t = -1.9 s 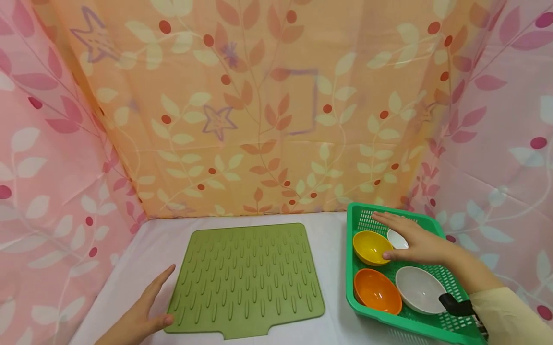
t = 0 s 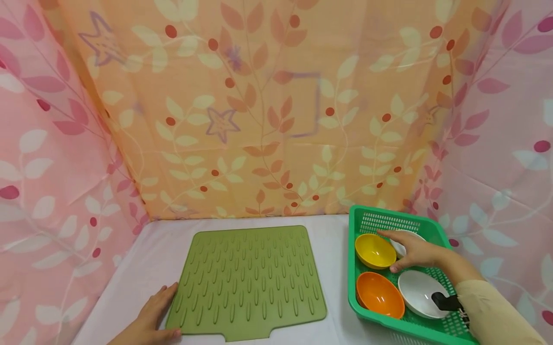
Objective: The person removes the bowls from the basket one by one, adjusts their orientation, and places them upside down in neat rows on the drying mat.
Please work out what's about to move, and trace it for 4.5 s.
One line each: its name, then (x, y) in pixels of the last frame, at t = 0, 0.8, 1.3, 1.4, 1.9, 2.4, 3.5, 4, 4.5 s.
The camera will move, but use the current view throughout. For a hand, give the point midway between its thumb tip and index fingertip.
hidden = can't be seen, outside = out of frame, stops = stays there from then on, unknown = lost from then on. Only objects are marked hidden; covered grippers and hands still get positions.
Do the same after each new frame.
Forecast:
yellow bowl: (375, 251) (375, 251) (375, 252) (375, 252) (378, 247) (383, 238) (369, 240) (354, 247) (333, 256)
right hand: (385, 252) (382, 254) (379, 254) (379, 254) (381, 248) (387, 239) (371, 241) (356, 248) (333, 259)

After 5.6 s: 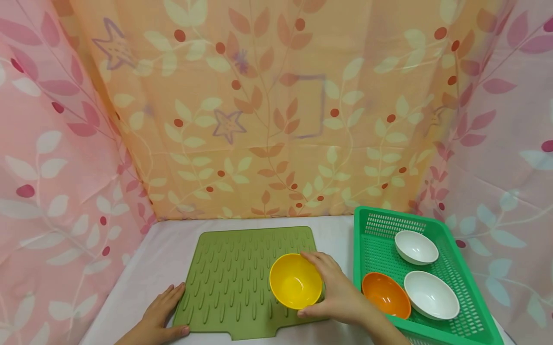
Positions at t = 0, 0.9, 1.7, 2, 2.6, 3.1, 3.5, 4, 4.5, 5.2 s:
left hand: (185, 309) (184, 301) (234, 269) (251, 272) (264, 280) (266, 280) (267, 281) (270, 284) stops

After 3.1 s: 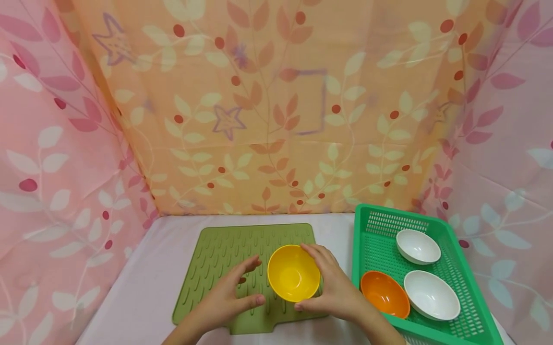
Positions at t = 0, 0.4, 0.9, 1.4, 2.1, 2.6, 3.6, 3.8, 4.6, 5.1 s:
yellow bowl: (294, 273) (291, 274) (286, 280) (286, 279) (283, 280) (279, 280) (277, 276) (278, 278) (282, 283) (282, 283)
left hand: (262, 277) (264, 278) (266, 281) (270, 285) (268, 284) (265, 281) (260, 287) (262, 288) (266, 290) (265, 285)
right hand: (295, 276) (294, 277) (290, 282) (290, 282) (286, 282) (287, 277) (290, 274) (288, 277) stops

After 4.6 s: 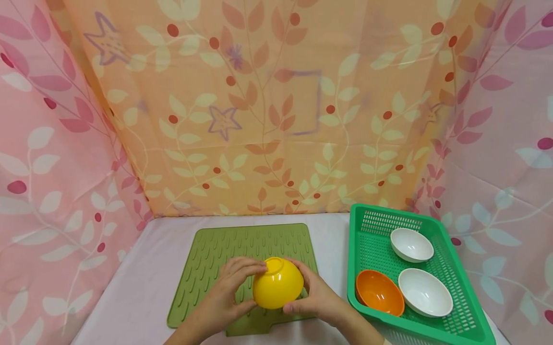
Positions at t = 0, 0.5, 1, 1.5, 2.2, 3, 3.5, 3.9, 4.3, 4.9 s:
yellow bowl: (278, 283) (279, 283) (276, 286) (273, 283) (251, 259) (225, 241) (222, 231) (221, 229) (217, 233) (216, 237)
left hand: (262, 290) (261, 285) (264, 289) (260, 286) (239, 261) (214, 245) (212, 235) (211, 232) (208, 236) (207, 240)
right hand: (281, 280) (283, 278) (282, 281) (280, 282) (260, 261) (236, 242) (231, 233) (229, 231) (226, 234) (224, 239)

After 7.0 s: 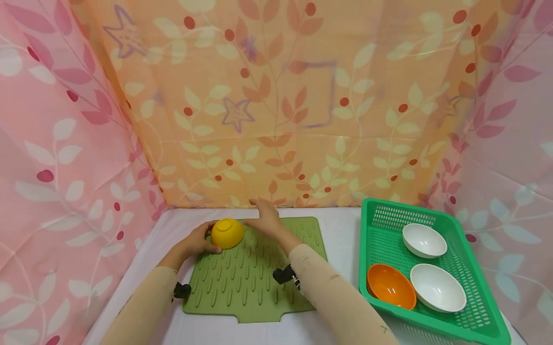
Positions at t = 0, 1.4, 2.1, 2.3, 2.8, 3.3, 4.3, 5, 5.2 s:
right hand: (244, 210) (305, 189) (359, 197) (374, 200) (405, 210) (419, 222) (425, 238) (422, 244) (419, 244)

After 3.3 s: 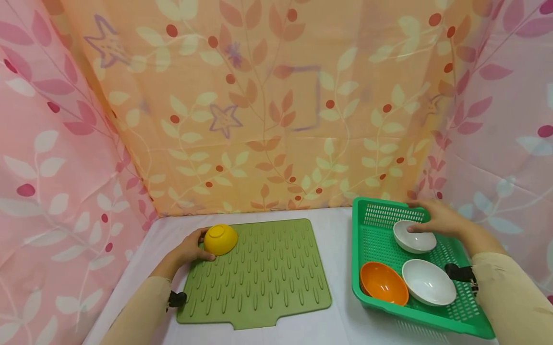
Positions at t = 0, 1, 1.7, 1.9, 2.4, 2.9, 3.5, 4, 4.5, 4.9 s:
small white bowl: (414, 237) (413, 236) (409, 237) (407, 237) (404, 223) (393, 211) (373, 212) (350, 225) (326, 241) (306, 260)
right hand: (407, 218) (414, 234) (411, 240) (409, 240) (405, 225) (393, 213) (373, 214) (348, 228) (325, 245) (305, 263)

